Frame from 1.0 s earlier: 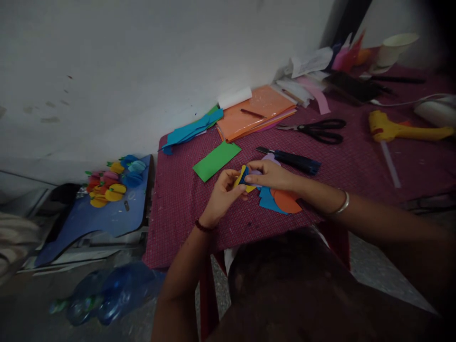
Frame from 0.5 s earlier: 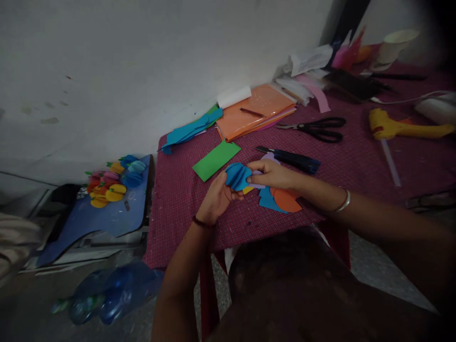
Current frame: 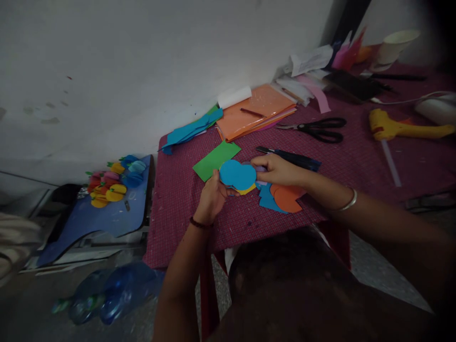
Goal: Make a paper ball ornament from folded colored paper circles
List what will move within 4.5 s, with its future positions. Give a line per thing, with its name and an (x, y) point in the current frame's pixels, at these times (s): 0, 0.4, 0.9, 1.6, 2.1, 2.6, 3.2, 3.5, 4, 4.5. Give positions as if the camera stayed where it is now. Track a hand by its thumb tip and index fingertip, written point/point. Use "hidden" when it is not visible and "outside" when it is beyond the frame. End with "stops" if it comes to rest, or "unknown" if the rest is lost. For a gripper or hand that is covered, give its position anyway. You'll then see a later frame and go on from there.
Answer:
large lavender folded paper stack: (260, 174) (261, 173) (250, 169) (250, 171) (249, 174) (246, 173) (246, 166) (248, 163) (250, 162) (252, 161)
small yellow and blue folded circle stack: (237, 175) (237, 175) (241, 178) (236, 180) (238, 181) (239, 185) (241, 181) (238, 178) (226, 174) (225, 204)
left hand: (217, 168)/(232, 171) (217, 166)/(235, 171) (245, 185)/(242, 186) (236, 178)/(232, 180) (236, 179)/(233, 182) (243, 183)/(238, 184) (238, 181)/(233, 183) (235, 177)/(231, 179) (228, 173)/(223, 173) (223, 210)/(222, 208)
right hand: (253, 177)/(262, 176) (253, 177)/(259, 177) (252, 177)/(258, 177) (247, 181)/(258, 180) (247, 196)/(257, 184) (246, 188)/(257, 182) (249, 176)/(253, 177) (251, 173)/(257, 174) (251, 170)/(257, 173) (254, 162)/(262, 167)

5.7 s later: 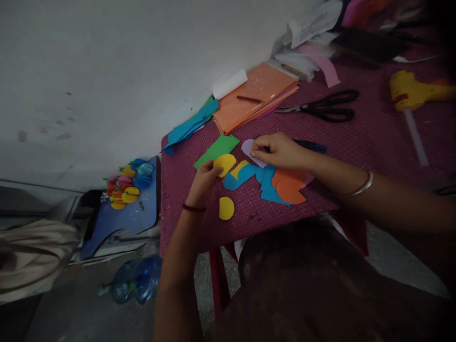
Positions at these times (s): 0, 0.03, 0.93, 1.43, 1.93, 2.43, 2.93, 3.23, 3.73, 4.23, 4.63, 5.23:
large lavender folded paper stack: (252, 151) (252, 151) (252, 149) (249, 155) (256, 171) (257, 170) (259, 170) (259, 172) (256, 173) hidden hidden hidden
larger yellow rounded paper stack: (224, 165) (227, 165) (224, 159) (221, 154) (221, 165) (220, 167) (229, 191) stops
yellow rectangular paper pieces: hidden hidden hidden (238, 164) (246, 159) (244, 151) (236, 161) (237, 162) (240, 169) (248, 171) (248, 173) (242, 161)
blue paper half circle: (247, 173) (247, 173) (247, 173) (226, 144) (224, 154) (226, 156) (231, 180) stops
right hand: (252, 154)/(258, 158) (252, 155)/(258, 158) (253, 153)/(258, 157) (248, 163)/(253, 165) (242, 163)/(248, 168) (252, 152)/(261, 158) (244, 163)/(252, 165) (246, 168)/(253, 166) (246, 163)/(254, 168) (244, 164)/(245, 168) (244, 164)/(243, 168) (245, 153)/(257, 161)

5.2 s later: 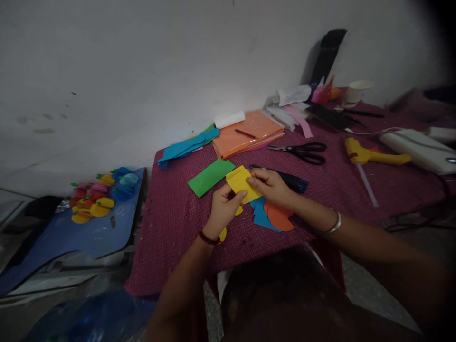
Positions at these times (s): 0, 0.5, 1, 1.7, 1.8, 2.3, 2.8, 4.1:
large lavender folded paper stack: hidden (252, 173) (250, 177) (247, 178) (249, 176) (255, 169) (249, 183) (253, 171)
yellow rectangular paper pieces: (243, 184) (244, 188) (245, 191) (245, 192) (244, 191) (208, 181) (204, 179) (248, 179)
left hand: (248, 191)/(245, 185) (248, 193)/(244, 191) (247, 197)/(246, 188) (247, 197)/(246, 189) (245, 194)/(244, 186) (214, 185)/(211, 174) (209, 186)/(208, 176) (225, 199)/(232, 192)
right hand: (248, 178)/(255, 186) (251, 179)/(253, 180) (250, 183)/(255, 186) (248, 183)/(251, 188) (248, 179)/(251, 185) (254, 168)/(256, 163) (247, 185)/(251, 182) (251, 171)/(252, 167)

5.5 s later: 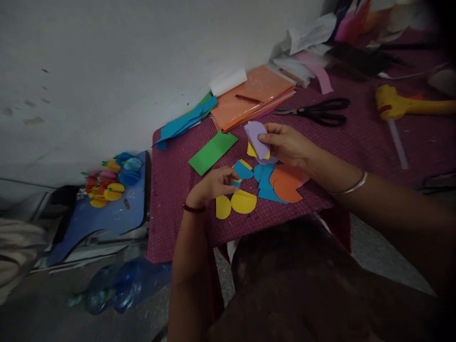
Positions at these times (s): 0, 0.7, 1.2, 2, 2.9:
large lavender folded paper stack: (257, 139) (257, 139) (260, 136) (268, 125) (273, 122)
yellow rectangular paper pieces: (252, 150) (252, 151) (255, 148) (263, 136) (266, 133)
small yellow paper scrap: (245, 164) (245, 164) (245, 164) (245, 164) (222, 119)
blue paper half circle: (235, 183) (233, 177) (244, 172) (240, 166) (240, 166)
left hand: (239, 192)/(239, 183) (232, 184)/(225, 183) (240, 168)/(244, 169) (237, 162)/(235, 155) (211, 141)/(207, 147)
right hand: (253, 138)/(257, 135) (254, 138)/(258, 136) (256, 133)/(261, 132) (265, 123)/(270, 123) (272, 118)/(269, 119)

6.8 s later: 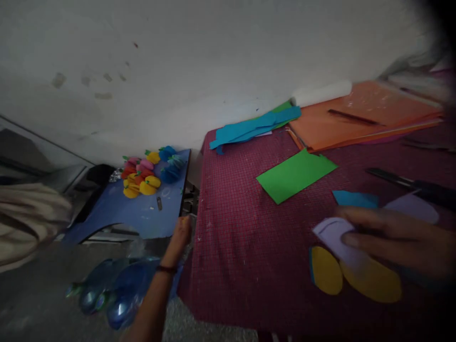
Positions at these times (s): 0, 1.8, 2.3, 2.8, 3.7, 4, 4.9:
small lavender paper half circle: (412, 209) (412, 209) (412, 209) (412, 209) (397, 158) (398, 169) outside

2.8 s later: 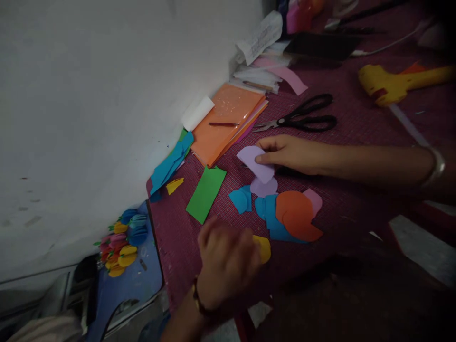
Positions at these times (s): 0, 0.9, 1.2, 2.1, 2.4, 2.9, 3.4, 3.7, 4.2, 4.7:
large lavender folded paper stack: (256, 163) (256, 158) (255, 166) (264, 178) (258, 170) stops
small lavender paper half circle: (264, 187) (231, 173) (230, 184) (260, 181) hidden hidden hidden hidden hidden hidden
blue paper half circle: (238, 199) (238, 199) (238, 199) (238, 199) (240, 199) (224, 196) (231, 198) (243, 203) (230, 204) hidden
right hand: (251, 166)/(259, 163) (253, 162)/(256, 160) (253, 171)/(254, 165) (258, 175)/(249, 172) (255, 169)/(254, 164) stops

